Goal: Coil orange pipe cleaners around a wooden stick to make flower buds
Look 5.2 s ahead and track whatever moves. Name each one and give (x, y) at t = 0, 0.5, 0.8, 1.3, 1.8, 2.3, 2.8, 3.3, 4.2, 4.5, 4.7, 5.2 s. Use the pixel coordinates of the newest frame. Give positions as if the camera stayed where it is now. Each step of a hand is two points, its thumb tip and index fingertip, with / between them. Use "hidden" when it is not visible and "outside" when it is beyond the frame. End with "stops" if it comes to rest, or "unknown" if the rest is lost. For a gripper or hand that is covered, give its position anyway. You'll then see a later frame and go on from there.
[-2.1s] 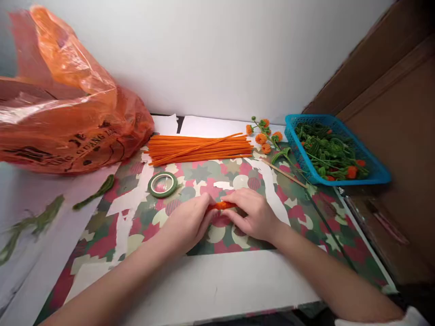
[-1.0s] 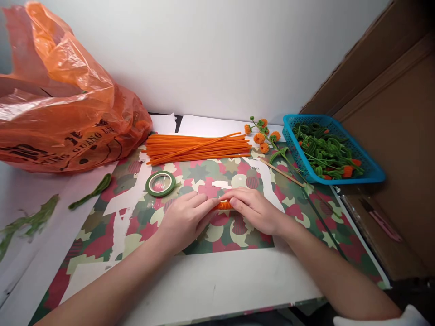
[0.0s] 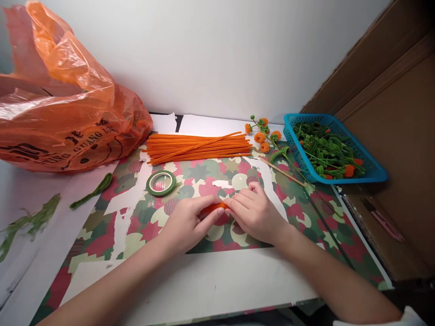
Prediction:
wooden stick wrapped in orange pipe cleaner: (217, 207) (217, 206) (224, 204) (224, 199) (222, 201) (222, 199) (222, 200) (223, 203) (223, 202) (224, 204) (223, 205) (221, 209)
left hand: (222, 209)/(222, 215) (220, 207)/(219, 212) (218, 207)/(221, 204) (210, 203)/(213, 200) (209, 202)/(210, 203) (208, 202)/(209, 201) (208, 202)/(208, 201) (208, 204)/(212, 202) (211, 204)/(213, 202) (211, 206)/(215, 204) (212, 208)/(217, 205) (216, 210)/(218, 214)
right hand: (232, 206)/(230, 211) (230, 207)/(225, 211) (229, 204)/(226, 206) (239, 182)/(240, 208) (233, 200)/(233, 207) (236, 202)/(230, 199) (235, 202)/(232, 202) (230, 203)/(230, 212) (230, 207)/(231, 203) (228, 209)/(224, 206) (226, 210)/(226, 209) (225, 213)/(221, 212)

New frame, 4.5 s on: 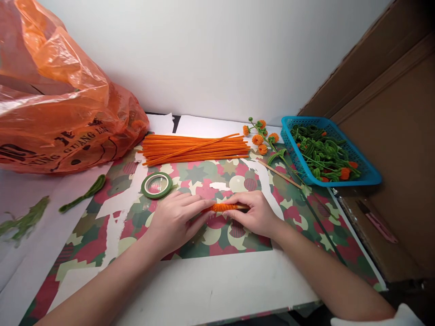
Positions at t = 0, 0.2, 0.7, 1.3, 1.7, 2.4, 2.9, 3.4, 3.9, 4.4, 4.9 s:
wooden stick wrapped in orange pipe cleaner: (222, 207) (221, 209) (218, 212) (220, 208) (216, 204) (214, 218) (210, 214) (214, 206) (213, 210) (216, 200) (218, 210)
left hand: (208, 210)/(212, 207) (209, 211)/(214, 208) (213, 213)/(215, 218) (213, 211)/(217, 208) (209, 208)/(213, 202) (213, 219)/(214, 225) (216, 215)/(215, 219) (204, 208)/(205, 209) (212, 210)/(210, 216) (196, 202)/(202, 199) (214, 211)/(213, 214)
right hand: (225, 212)/(221, 210) (224, 214)/(223, 212) (222, 216)/(218, 215) (223, 214)/(223, 204) (232, 193)/(234, 213) (224, 219)/(221, 222) (224, 214)/(219, 215) (228, 208)/(224, 210) (223, 212)/(218, 213) (230, 202)/(223, 201) (226, 212)/(220, 213)

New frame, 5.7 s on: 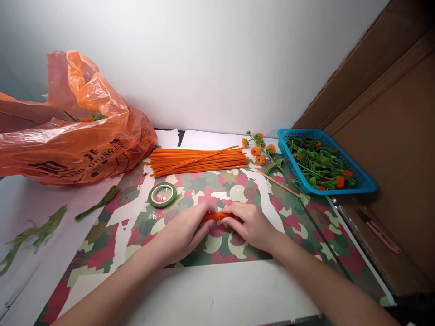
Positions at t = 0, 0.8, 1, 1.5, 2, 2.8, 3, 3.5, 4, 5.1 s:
wooden stick wrapped in orange pipe cleaner: (217, 216) (216, 213) (213, 218) (217, 199) (218, 206) (218, 210) (218, 212) stops
left hand: (211, 219)/(213, 220) (207, 216)/(202, 222) (214, 223)/(201, 228) (199, 202)/(201, 199) (202, 209)/(203, 211) (205, 213)/(211, 211) (205, 213)/(211, 210) (207, 216)/(210, 217) (212, 213)/(213, 218) (212, 216)/(213, 217)
right hand: (225, 217)/(220, 219) (232, 207)/(240, 220) (228, 211)/(235, 222) (241, 196)/(248, 210) (238, 200)/(240, 211) (234, 206)/(232, 213) (232, 210)/(229, 215) (228, 218)/(222, 218) (232, 214)/(226, 221) (227, 217)/(217, 219)

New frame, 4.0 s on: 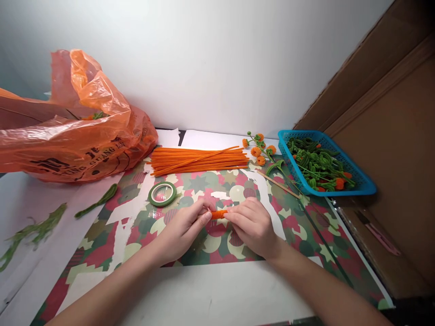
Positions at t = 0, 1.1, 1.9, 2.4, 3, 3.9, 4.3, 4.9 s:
wooden stick wrapped in orange pipe cleaner: (219, 215) (218, 215) (220, 219) (224, 221) (221, 218) (226, 219) (230, 221) (229, 229)
left hand: (211, 212)/(212, 217) (211, 216)/(213, 216) (215, 220)/(217, 223) (214, 223)/(214, 226) (214, 220)/(211, 223) (213, 222)/(210, 227) (214, 223)/(210, 231) (220, 230)/(213, 244)
right hand: (231, 214)/(225, 221) (226, 217)/(216, 218) (231, 215)/(227, 227) (224, 226)/(223, 222) (225, 219)/(218, 223) (226, 223)/(220, 210) (224, 227)/(220, 211) (232, 233)/(219, 228)

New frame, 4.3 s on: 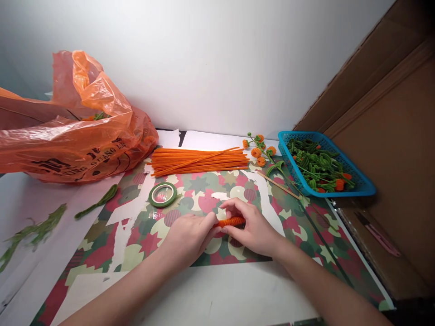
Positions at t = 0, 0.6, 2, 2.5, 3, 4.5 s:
wooden stick wrapped in orange pipe cleaner: (230, 222) (229, 230) (226, 221) (231, 221) (230, 221) (212, 211)
left hand: (215, 224)/(211, 232) (221, 231)/(213, 245) (210, 222)/(211, 229) (209, 220)/(214, 226) (211, 221)/(215, 228) (214, 213)/(220, 212)
right hand: (225, 228)/(221, 211) (233, 234)/(220, 229) (226, 221)/(223, 227) (224, 227)/(228, 225) (227, 222)/(227, 226) (226, 217)/(216, 239)

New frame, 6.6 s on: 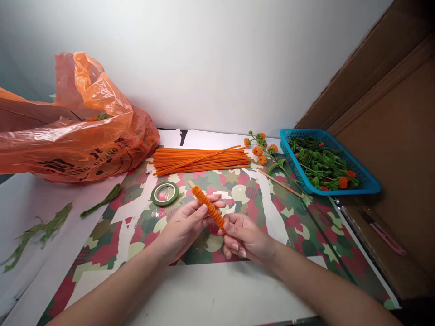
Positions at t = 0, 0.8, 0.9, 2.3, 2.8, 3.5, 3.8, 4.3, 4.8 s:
wooden stick wrapped in orange pipe cleaner: (209, 207) (209, 209) (209, 209) (213, 206) (212, 207) (217, 215) (219, 220) (216, 217) (217, 217)
left hand: (208, 204)/(216, 198) (214, 206)/(213, 209) (213, 206)/(214, 208) (212, 207)/(220, 200) (213, 209)/(220, 209) (215, 212)/(222, 216) (220, 215)/(226, 220) (220, 213)/(217, 224) (221, 215)/(214, 226)
right hand: (224, 220)/(223, 234) (217, 229)/(223, 237) (217, 228)/(223, 236) (223, 224)/(227, 234) (223, 221)/(223, 236) (223, 228)/(213, 241) (226, 225)/(215, 242) (221, 223)/(215, 236) (217, 228)/(212, 240)

